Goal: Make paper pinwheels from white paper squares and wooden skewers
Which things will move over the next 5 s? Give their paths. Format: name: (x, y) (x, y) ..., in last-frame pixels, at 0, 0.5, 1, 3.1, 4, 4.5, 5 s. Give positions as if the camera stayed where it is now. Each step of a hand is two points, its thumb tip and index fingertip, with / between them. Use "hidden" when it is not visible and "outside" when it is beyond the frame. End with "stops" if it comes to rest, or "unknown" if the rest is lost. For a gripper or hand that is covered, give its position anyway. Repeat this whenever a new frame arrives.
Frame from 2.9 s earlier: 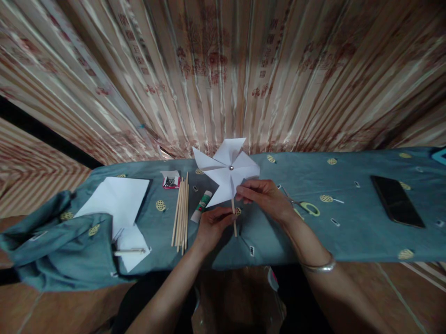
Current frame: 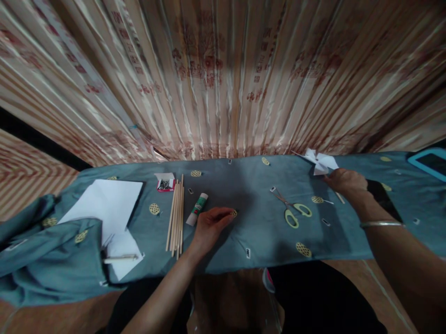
white paper square: (107, 203) (107, 203) (107, 203) hidden (235, 214) (248, 214) (243, 227)

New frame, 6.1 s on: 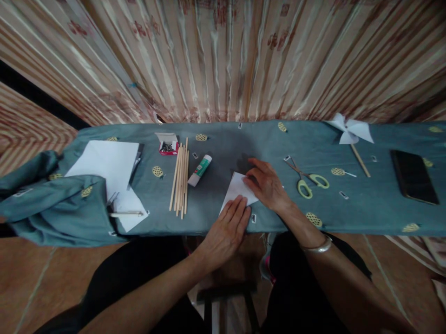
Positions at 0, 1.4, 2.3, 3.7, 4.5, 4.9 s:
white paper square: (238, 191) (245, 190) (243, 193) (244, 199) (254, 208) (249, 201)
left hand: (240, 229)/(251, 210) (231, 233)/(243, 214) (218, 247)/(229, 224) (236, 220)/(247, 214) (240, 224)/(250, 221) (233, 217)/(234, 212)
right hand: (245, 178)/(244, 179) (277, 184)/(282, 167) (254, 199)/(260, 177) (255, 226)/(250, 226) (283, 208)/(271, 207) (274, 200)/(271, 203)

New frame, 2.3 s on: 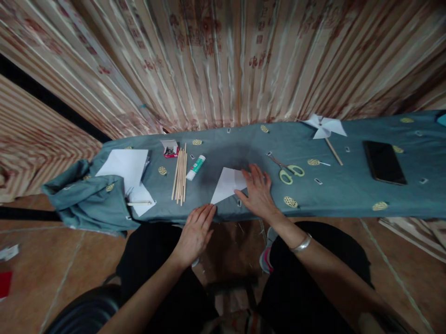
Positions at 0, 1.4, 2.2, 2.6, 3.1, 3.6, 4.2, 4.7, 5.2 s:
white paper square: (229, 184) (228, 186) (237, 193) (234, 189) stops
left hand: (210, 228)/(218, 207) (221, 202)/(230, 197) (225, 205)/(233, 203) (221, 202)/(222, 199) (220, 201)/(222, 188) (221, 199)/(224, 196) stops
right hand: (240, 188)/(244, 170) (236, 206)/(233, 207) (260, 192)/(251, 193) (254, 187)/(253, 191) (250, 187)/(247, 187) (251, 188)/(249, 188) (252, 187)/(250, 187) (251, 186)/(249, 186) (239, 195)/(229, 187)

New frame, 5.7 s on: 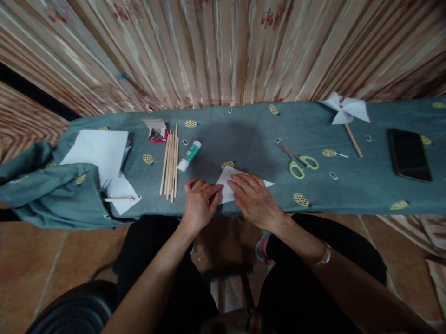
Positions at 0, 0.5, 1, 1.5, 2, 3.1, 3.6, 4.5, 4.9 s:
white paper square: (233, 184) (232, 182) (231, 183) (234, 186) (234, 186) (232, 174) (241, 165) (248, 160) (240, 148)
left hand: (220, 192)/(224, 188) (232, 202)/(236, 198) (231, 217)/(237, 199) (200, 225)/(209, 208) (197, 228)/(207, 208) (207, 175)/(222, 183) (226, 176)/(225, 170) (242, 169)/(235, 165) (231, 157)/(223, 153)
right hand: (236, 194)/(226, 184) (239, 194)/(226, 184) (244, 192)/(233, 180) (268, 187)/(257, 173) (275, 184)/(260, 174) (268, 169)/(266, 167) (274, 162)/(270, 159) (264, 167)/(266, 152) (254, 173)/(252, 158)

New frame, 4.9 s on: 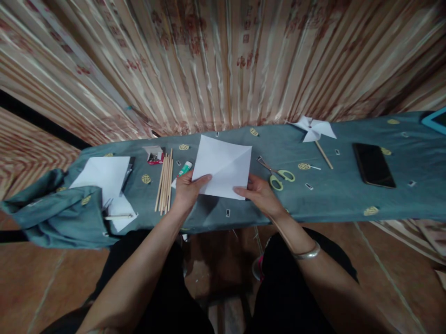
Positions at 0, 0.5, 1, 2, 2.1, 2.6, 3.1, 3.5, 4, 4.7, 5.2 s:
white paper square: (222, 168) (212, 161) (200, 162) (196, 142) (197, 143) (206, 147) (208, 147) (208, 148) (208, 147) (210, 149) (213, 151)
green-handled scissors: (276, 174) (276, 174) (274, 175) (244, 196) (245, 199) (242, 200) (240, 196) stops
left hand: (214, 176)/(209, 173) (203, 167)/(199, 163) (187, 167)/(182, 159) (186, 151)/(178, 142) (187, 151)/(179, 143) (196, 155)/(192, 149) (198, 155)/(195, 150) (198, 155)/(193, 148) (197, 154)/(193, 148) (200, 155)/(195, 150) (203, 156)/(197, 150)
right hand: (234, 189)/(234, 176) (221, 182)/(223, 172) (277, 178)/(277, 172) (242, 206)/(235, 194) (244, 206)/(234, 196) (239, 206)/(231, 199) (236, 203)/(229, 197) (236, 204)/(229, 197) (234, 205)/(229, 197) stops

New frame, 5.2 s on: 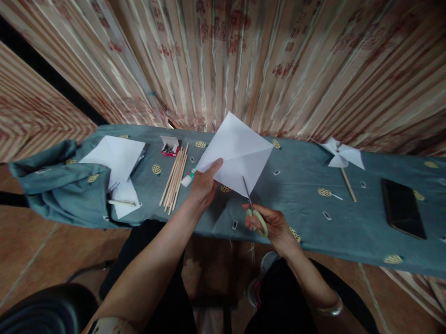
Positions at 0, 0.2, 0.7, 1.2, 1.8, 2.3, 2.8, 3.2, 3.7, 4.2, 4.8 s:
white paper square: (235, 156) (235, 155) (239, 160) (240, 161) (242, 163) (242, 164) (239, 160) (244, 165) stops
left hand: (223, 159)/(218, 151) (223, 159)/(218, 151) (227, 162)/(224, 157) (230, 163)/(225, 160) (231, 165)/(226, 162) (232, 165)/(227, 164) (229, 164)/(225, 162) (236, 168)/(230, 166) stops

